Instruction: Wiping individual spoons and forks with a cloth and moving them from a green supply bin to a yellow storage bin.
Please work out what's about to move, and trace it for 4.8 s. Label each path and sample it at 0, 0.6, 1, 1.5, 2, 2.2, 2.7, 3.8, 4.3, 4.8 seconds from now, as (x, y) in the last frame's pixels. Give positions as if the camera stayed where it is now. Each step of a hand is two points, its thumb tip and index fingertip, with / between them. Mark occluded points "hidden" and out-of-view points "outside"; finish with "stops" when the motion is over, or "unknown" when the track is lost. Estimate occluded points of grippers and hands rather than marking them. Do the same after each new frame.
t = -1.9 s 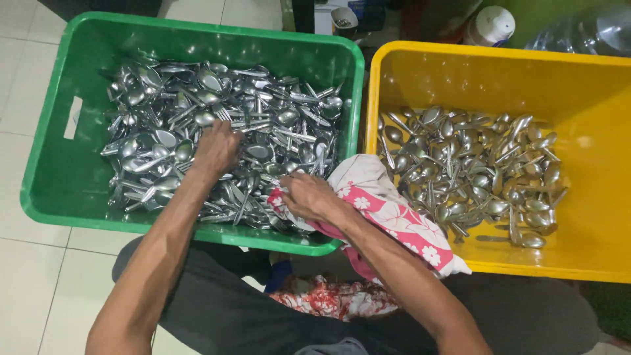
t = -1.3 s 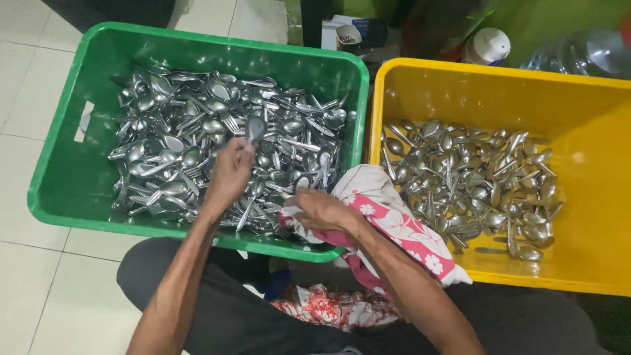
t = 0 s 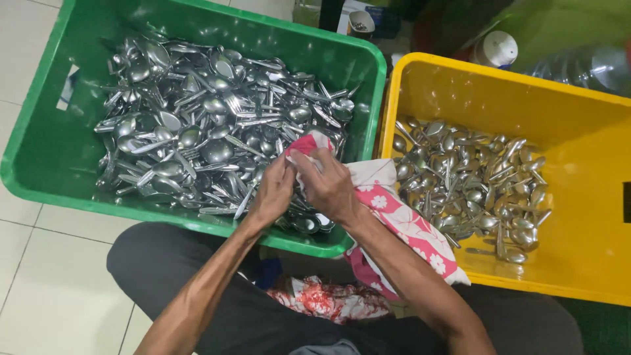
steel spoon: hidden (311, 162) (288, 167) (281, 162) (274, 158) (272, 157) hidden (275, 158) (267, 158) (293, 168)
left hand: (294, 168)/(306, 159) (300, 146)/(296, 131) (274, 129)/(297, 124) (275, 137)/(297, 132) (253, 124)/(277, 125) (249, 126)/(273, 130) (289, 142)/(313, 128) (253, 112)/(295, 115) (237, 114)/(275, 114) (274, 126)/(307, 147)
right hand: (297, 165)/(291, 151) (311, 144)/(316, 152) (313, 155)/(309, 152) (295, 159)/(289, 157) (294, 200)/(291, 198) (315, 172)/(310, 169) (299, 173)/(295, 156) (308, 180)/(304, 175) (282, 216)/(273, 203) (297, 184)/(294, 178)

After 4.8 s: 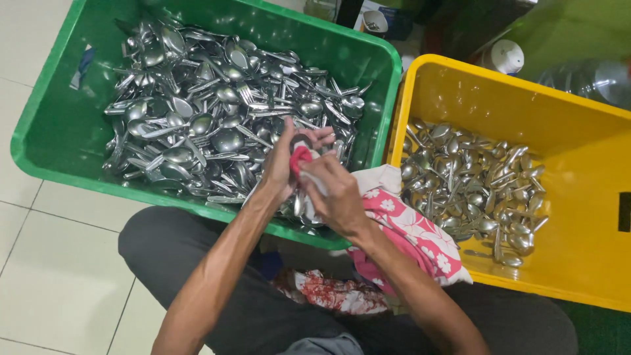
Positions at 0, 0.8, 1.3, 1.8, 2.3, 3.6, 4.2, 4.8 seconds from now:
pink and white floral cloth: (396, 227) (395, 222) (403, 225) (400, 223) (404, 207) (397, 226) (392, 215) (397, 215)
steel spoon: (300, 160) (305, 156) (308, 153) (312, 150) (406, 94) (426, 161) hidden hidden
left hand: (282, 117)/(314, 139) (294, 133)/(317, 132) (284, 127)/(287, 120) (294, 118)/(298, 119) (354, 174)/(369, 172) (404, 199)/(399, 150) (261, 110)/(261, 106) (267, 114)/(264, 106)
right hand: (303, 176)/(301, 170) (310, 150)/(307, 147) (334, 175)/(343, 176) (312, 177)/(321, 169) (383, 116)/(374, 117) (300, 160)/(308, 157) (312, 155)/(308, 146) (316, 155)/(309, 147)

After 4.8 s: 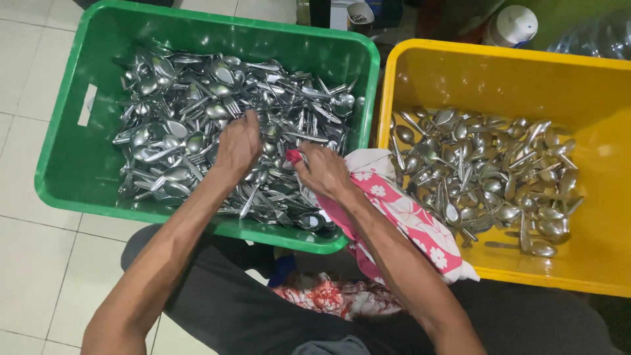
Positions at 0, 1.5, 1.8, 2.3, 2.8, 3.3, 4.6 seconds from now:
pink and white floral cloth: (394, 217) (396, 212) (388, 215) (385, 215) (386, 212) (379, 209) (372, 231)
steel spoon: hidden (301, 145) (284, 141) (294, 158) (300, 144) (287, 133) (322, 154)
left hand: (255, 128)/(252, 121) (278, 167)/(285, 180) (274, 164)/(281, 167) (287, 170)/(297, 178) (283, 168)/(295, 177) (281, 160)/(296, 166) (320, 169)/(327, 181)
right hand: (303, 164)/(298, 156) (333, 113)/(325, 112) (328, 122)/(326, 113) (308, 134)/(308, 138) (328, 115)/(327, 118) (341, 131)/(336, 130) (320, 138)/(330, 156)

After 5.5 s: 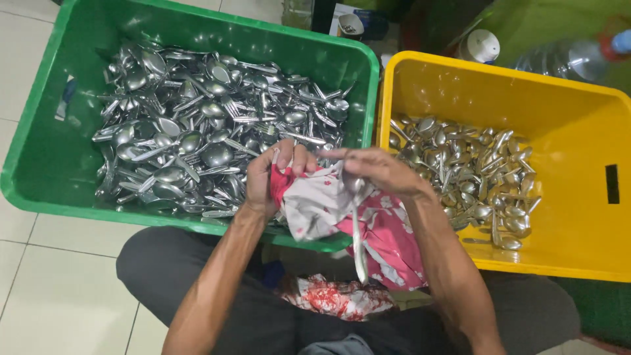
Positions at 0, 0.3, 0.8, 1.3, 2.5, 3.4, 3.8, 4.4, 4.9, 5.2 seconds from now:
pink and white floral cloth: (360, 217) (372, 212) (373, 201) (382, 203) (379, 215) (375, 225) (378, 223) (373, 218) (376, 222) (377, 229)
steel spoon: (356, 219) (336, 211) (465, 155) (391, 158) hidden (338, 157) (353, 147) (324, 168) (341, 185) (342, 211)
left hand: (280, 154)/(278, 164) (302, 143)/(325, 153) (310, 176)/(320, 158) (321, 174)/(329, 175) (322, 174)/(319, 183) (340, 175)/(339, 193) (342, 171)/(339, 198) (300, 159)/(306, 167) (323, 163)/(328, 187) (340, 170)/(339, 202)
right hand: (352, 162)/(338, 172) (344, 167)/(349, 182) (435, 121)/(428, 130) (438, 107)/(430, 134) (313, 223)/(297, 211) (346, 135)/(347, 137) (360, 128)/(353, 134) (337, 185)/(327, 151) (339, 178)/(350, 163) (346, 173)/(345, 152)

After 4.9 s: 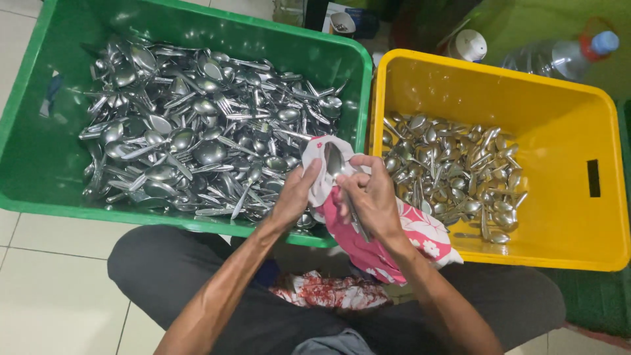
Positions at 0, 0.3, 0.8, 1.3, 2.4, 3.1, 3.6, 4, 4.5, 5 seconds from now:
pink and white floral cloth: (377, 222) (378, 228) (380, 218) (386, 219) (372, 233) (441, 290) (551, 345) (545, 300) (386, 211) (384, 206)
steel spoon: (342, 184) (343, 210) hidden hidden hidden hidden hidden hidden hidden hidden
left hand: (325, 162)/(329, 186) (341, 169)/(339, 201) (343, 186)/(351, 182) (356, 190)/(349, 173) (331, 201)/(319, 183) (389, 312)/(406, 260) (539, 341)/(575, 331) (468, 354)/(500, 290) (264, 141)/(255, 134) (243, 113)/(240, 105)
right hand: (340, 177)/(351, 161) (346, 172)/(346, 151) (416, 147)/(403, 120) (368, 178)/(366, 160) (403, 207)/(393, 192) (494, 319)/(518, 304) outside/(575, 194) outside/(615, 46) (370, 104)/(369, 102) (385, 105)/(371, 105)

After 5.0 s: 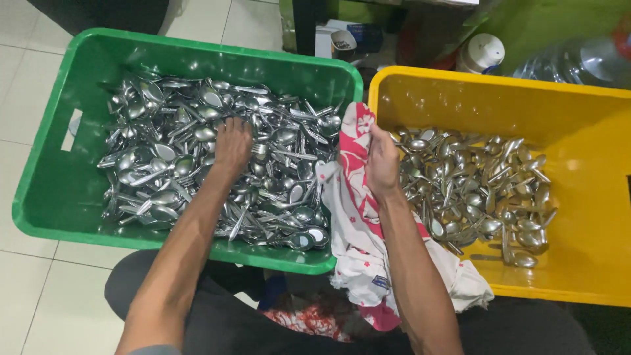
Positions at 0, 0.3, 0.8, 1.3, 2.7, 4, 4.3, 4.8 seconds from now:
pink and white floral cloth: (380, 227) (383, 230) (390, 244) (392, 237) (385, 236) (390, 238) (393, 240) (380, 249)
steel spoon: hidden hidden (289, 168) (294, 176) (293, 165) (311, 164) (318, 166) (290, 177)
left hand: (245, 137)/(243, 129) (240, 147)/(238, 140) (277, 181)/(288, 188) (282, 187)/(292, 196) (274, 181)/(286, 190) (296, 187)/(296, 192) (323, 207)/(311, 197) (271, 150)/(292, 140)
right hand: (374, 123)/(361, 124) (346, 135)/(352, 118) (319, 152)/(317, 141) (312, 155)/(307, 148) (350, 129)/(347, 124) (339, 137)/(340, 128) (318, 150)/(321, 152) (300, 166)/(294, 163)

